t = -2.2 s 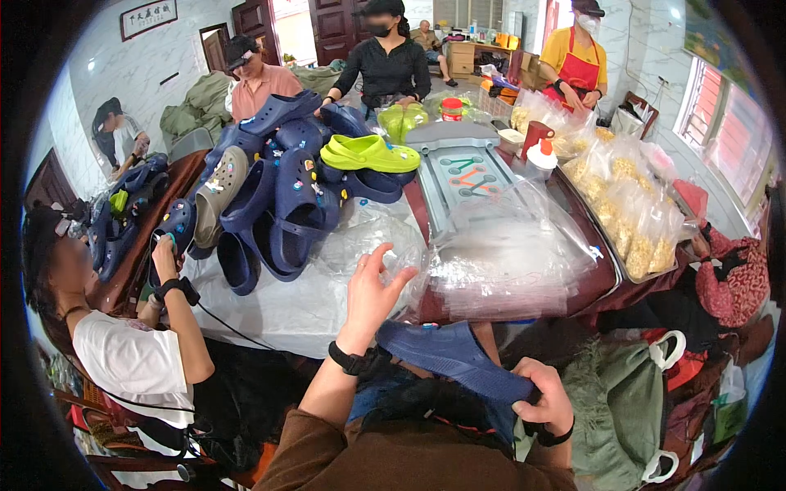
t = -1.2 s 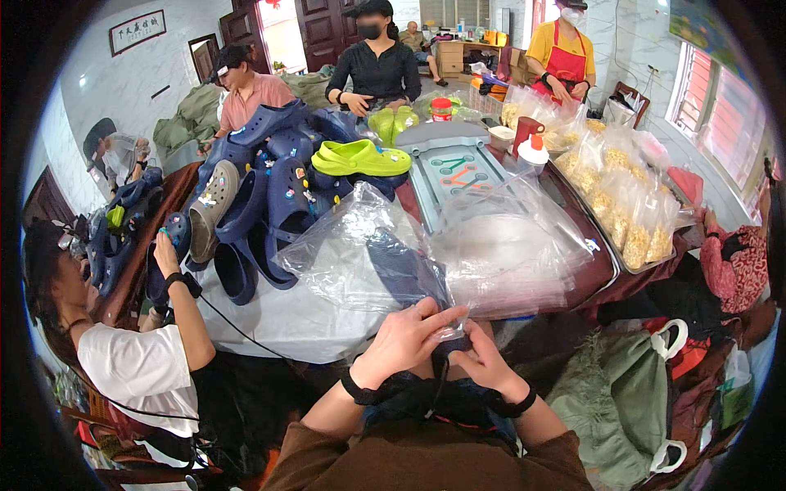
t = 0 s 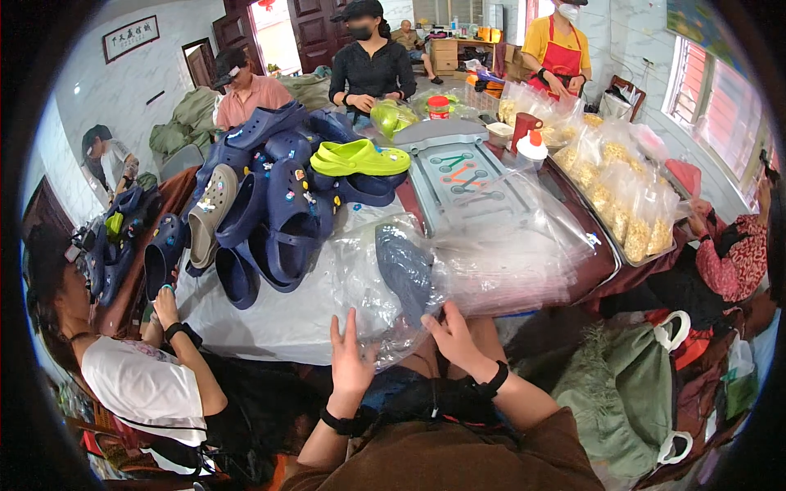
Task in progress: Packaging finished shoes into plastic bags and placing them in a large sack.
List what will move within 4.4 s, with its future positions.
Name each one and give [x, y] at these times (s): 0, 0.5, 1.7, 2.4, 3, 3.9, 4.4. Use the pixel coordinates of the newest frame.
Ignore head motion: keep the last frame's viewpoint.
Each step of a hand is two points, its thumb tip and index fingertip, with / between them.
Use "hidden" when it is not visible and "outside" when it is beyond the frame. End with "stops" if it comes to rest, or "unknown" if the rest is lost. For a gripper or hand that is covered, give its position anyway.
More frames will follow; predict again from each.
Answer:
navy blue clog: [407, 273] [404, 247] hidden hidden hidden hidden hidden
navy clog with charms: [291, 221] [291, 221] [388, 245] [384, 257] [381, 257] [391, 250] [392, 256]
clear plastic bag: [383, 285] [375, 269] [352, 236] stops
left hand: [373, 346]/[352, 311] [343, 333]/[338, 312] [367, 293]/[364, 281] [365, 304]/[364, 296] [362, 308]/[361, 301] [371, 300]/[372, 293] [371, 306]/[376, 298]
right hand: [425, 318]/[431, 309] [413, 296]/[423, 291] [414, 294]/[423, 283] [555, 204]/[572, 171] [591, 145]/[619, 135] [549, 131]/[577, 111] [459, 117]/[463, 94]

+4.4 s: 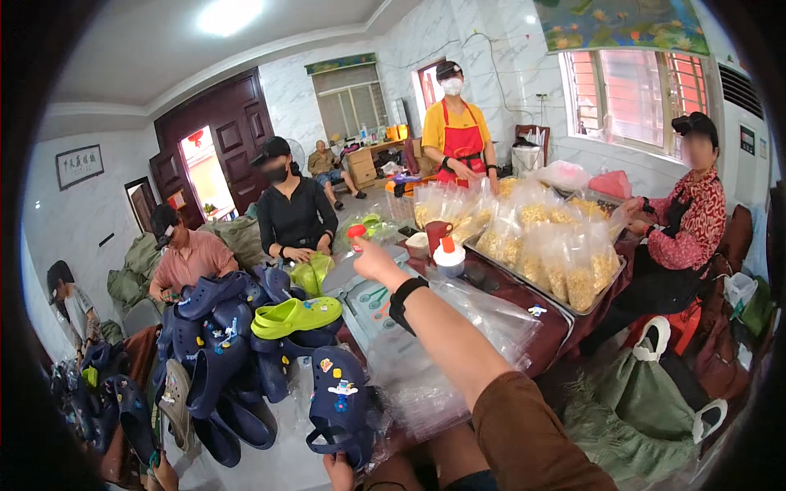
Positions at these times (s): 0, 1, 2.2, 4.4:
navy clog with charms: [340, 403] [332, 398] [334, 403] [409, 395]
clear plastic bag: [302, 393] [302, 393] [302, 393] [317, 415]
left hand: [340, 448]/[343, 439] [336, 442]/[333, 432] [337, 445]/[334, 435] [359, 461]/[354, 451]
right hand: [357, 260]/[356, 233] [355, 448]/[342, 434] [362, 423]/[348, 391] [465, 423]/[455, 397]

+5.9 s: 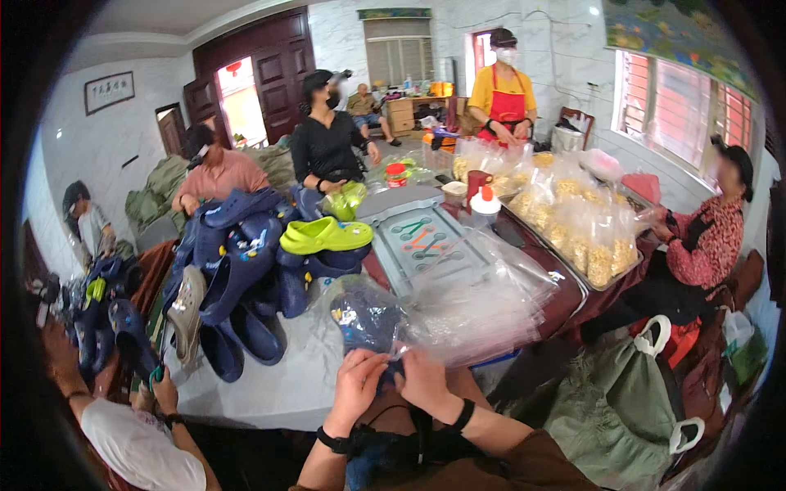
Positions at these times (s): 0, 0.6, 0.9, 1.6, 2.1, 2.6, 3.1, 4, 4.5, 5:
navy blue clog: hidden hidden hidden [338, 329] [341, 331] [345, 334] [333, 348] [496, 330] [633, 403] [576, 469]
navy clog with charms: [368, 325] [361, 327] [364, 324] [356, 329] [357, 328] [363, 330] [352, 335] [491, 349] [627, 408] [574, 470]
clear plastic bag: [364, 319] [356, 323] [360, 316] [348, 325] [349, 325] [354, 328] [342, 338] [503, 343] [631, 403] [579, 466]
large green woven sack: [610, 411] [610, 411] [610, 411] [610, 411] [610, 411] [610, 411] [610, 411] [610, 411] [610, 411] [628, 399]
left hand: [382, 367]/[385, 356] [350, 387]/[324, 366] [377, 389]/[338, 361] [345, 390]/[341, 368] [311, 365]/[309, 357] [375, 391]/[349, 370] [398, 407]/[376, 394] [393, 436]/[397, 425] [468, 419]/[482, 415] [544, 429]/[585, 432]
right hand: [398, 374]/[401, 346] [368, 390]/[376, 339] [371, 382]/[380, 330] [357, 373]/[377, 338] [412, 348]/[412, 337] [363, 375]/[387, 347] [358, 395]/[390, 337] [555, 381]/[561, 321] [660, 419]/[654, 424] [610, 472]/[599, 469]

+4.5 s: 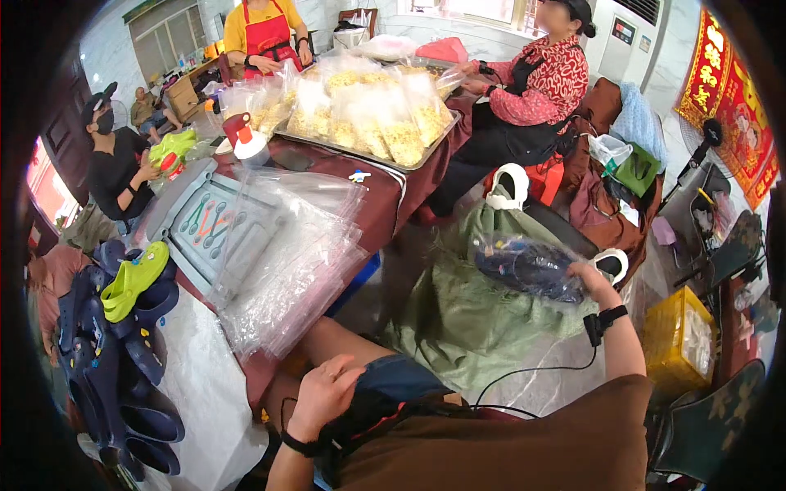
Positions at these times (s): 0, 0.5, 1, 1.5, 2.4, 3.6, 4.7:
navy blue clog: [528, 264] [508, 359] [523, 273] [510, 358] [529, 306] hidden hidden
navy clog with charms: [526, 273] [505, 367] [518, 279] [507, 366] [525, 309] hidden hidden
clear plastic bag: [526, 266] [506, 362] [521, 274] [508, 359] [528, 305] hidden hidden
large green woven sack: [491, 307] [518, 273] [504, 310] [524, 278] [499, 292] [496, 254] [496, 275]
left hand: [352, 380]/[360, 371] [445, 337]/[491, 320] [425, 342]/[433, 320] [451, 332]/[479, 309] [423, 359]/[430, 345] [397, 357]/[404, 333] [373, 362]/[374, 339]
right hand: [571, 268]/[568, 274] [547, 348]/[533, 345] [573, 292]/[561, 281] [555, 341]/[551, 346] [552, 301]/[548, 310] [424, 276]/[417, 275] [436, 290]/[430, 285]

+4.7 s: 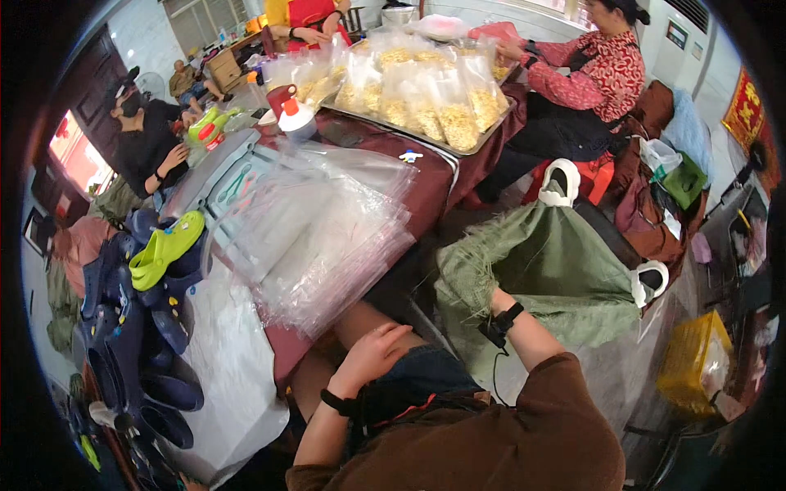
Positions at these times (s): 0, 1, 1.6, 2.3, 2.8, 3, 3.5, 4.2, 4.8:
clear plastic bag: hidden hidden hidden hidden [209, 301] [209, 301] [294, 260] [177, 289] [171, 363]
large green woven sack: [540, 276] [509, 290] stops
left hand: [405, 351]/[410, 328] [305, 380]/[298, 365] [273, 394]/[264, 381] [243, 307]/[192, 282] [308, 283]/[299, 247] [333, 323]/[330, 294] [341, 314]/[332, 287] [352, 313]/[334, 282] [286, 393]/[242, 369]

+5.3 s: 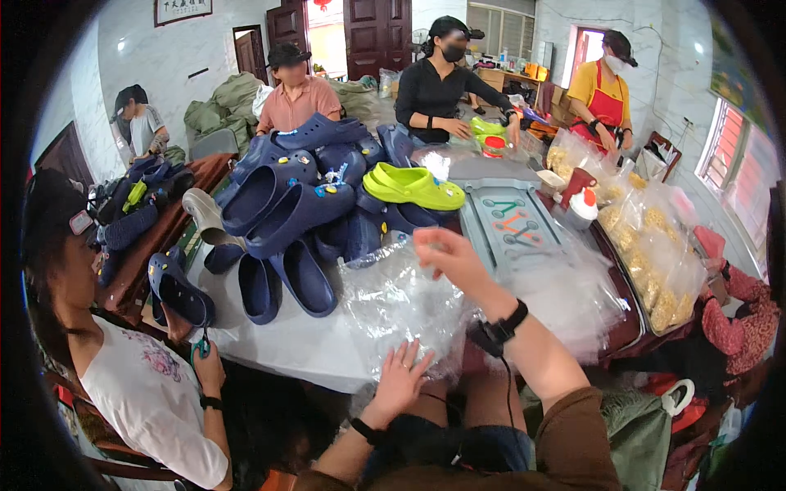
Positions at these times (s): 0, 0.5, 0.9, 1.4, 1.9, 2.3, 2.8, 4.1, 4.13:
clear plastic bag: [403, 307] [398, 305] [397, 303] [388, 304] [399, 310] [412, 311] [422, 311] stops
lime green clog: [414, 188] [418, 189] [421, 195] [433, 320] [438, 320] [475, 384] [481, 376] [458, 299] [457, 299]
left hand: [424, 379]/[432, 352] [424, 385]/[437, 359] [428, 386]/[437, 357] [432, 381]/[431, 352] [430, 373]/[430, 349] [423, 356]/[428, 335] [434, 354]/[442, 325] [369, 351]/[345, 315] [357, 337]/[324, 295]
right hand: [416, 253]/[415, 239] [370, 203]/[398, 176] [405, 214]/[423, 205] [453, 379]/[458, 349] [466, 375]/[471, 352] [547, 427]/[526, 395] [506, 431]/[516, 411] [474, 332]/[474, 324] [473, 331]/[473, 324]

